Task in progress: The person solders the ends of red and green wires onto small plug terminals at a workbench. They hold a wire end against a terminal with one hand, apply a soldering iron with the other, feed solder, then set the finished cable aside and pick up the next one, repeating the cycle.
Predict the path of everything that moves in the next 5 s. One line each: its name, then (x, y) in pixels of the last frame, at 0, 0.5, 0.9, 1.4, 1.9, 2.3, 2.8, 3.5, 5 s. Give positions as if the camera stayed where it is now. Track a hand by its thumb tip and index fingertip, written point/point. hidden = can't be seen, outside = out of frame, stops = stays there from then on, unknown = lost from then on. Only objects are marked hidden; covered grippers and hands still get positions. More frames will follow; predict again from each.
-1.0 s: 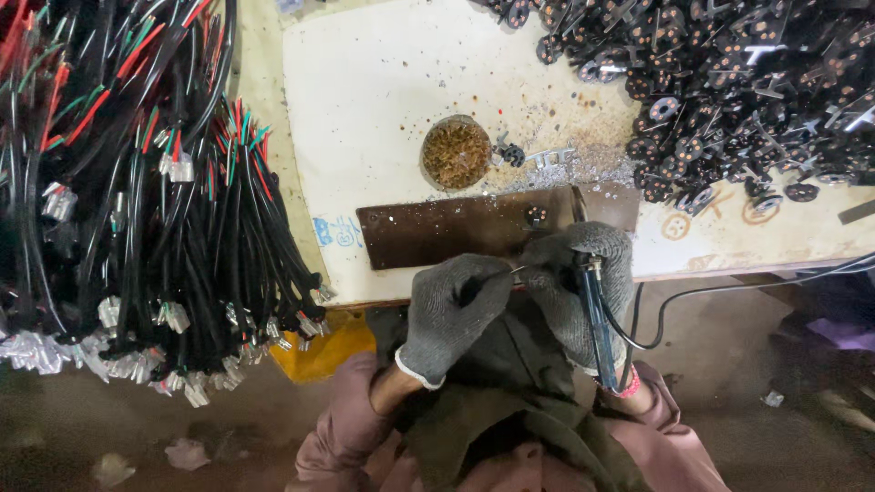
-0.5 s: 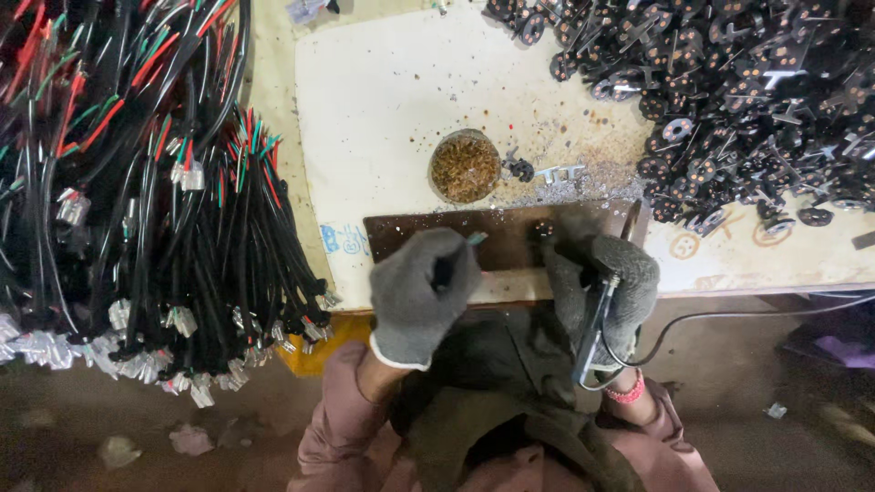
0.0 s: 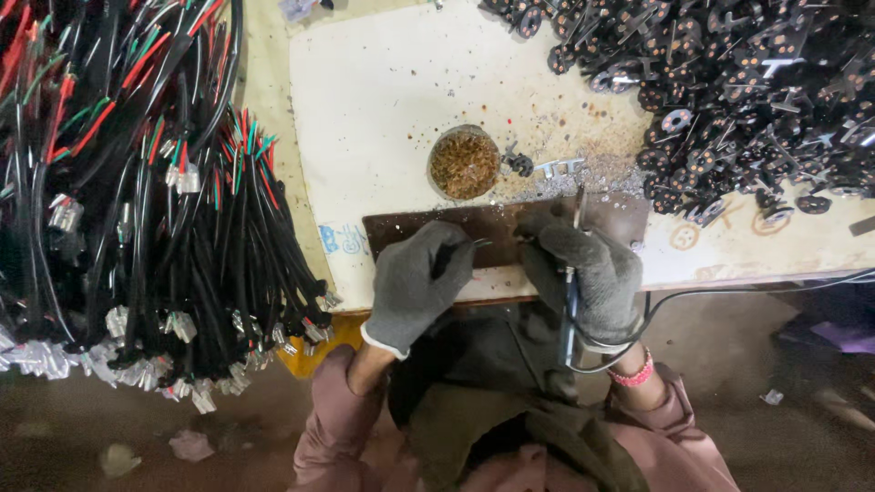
blue-handled soldering iron: (571, 284) (578, 315) (560, 325) (578, 316) (579, 317) (580, 314) (580, 310) (577, 313) (622, 330)
small black round plug terminal: (524, 234) (504, 232) (505, 230) (507, 231) (508, 231) (509, 235) (508, 232) (509, 233) hidden
short thin piece of solder wire: (483, 243) (507, 241) (507, 239) hidden hidden hidden hidden hidden hidden
left hand: (471, 250)/(461, 238) (500, 259)/(495, 242) (501, 255)/(496, 241) (506, 254)/(500, 250) (508, 253)/(502, 240) (504, 250)/(497, 246) (506, 258)/(500, 241) (507, 252)/(501, 240) (483, 266)/(469, 264)
right hand: (553, 238)/(550, 221) (549, 299)/(553, 277) (542, 299)/(544, 280) (544, 291)/(546, 275) (546, 288)/(545, 275) (547, 287)/(544, 278) (542, 285)/(541, 277) (547, 287)/(548, 274) (591, 283)/(583, 265)

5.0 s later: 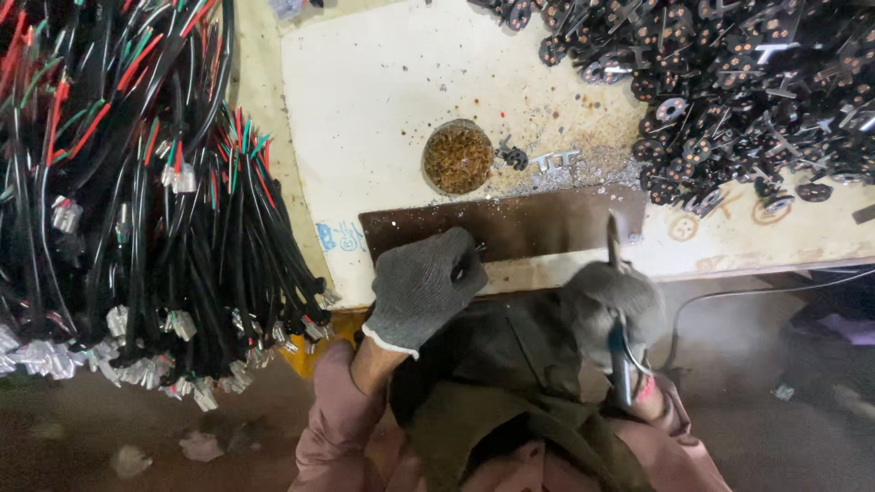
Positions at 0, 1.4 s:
blue-handled soldering iron: (618, 321) (575, 291)
left hand: (477, 260)/(464, 259) (498, 261)/(484, 257)
right hand: (586, 275)/(579, 258) (541, 260)/(545, 247)

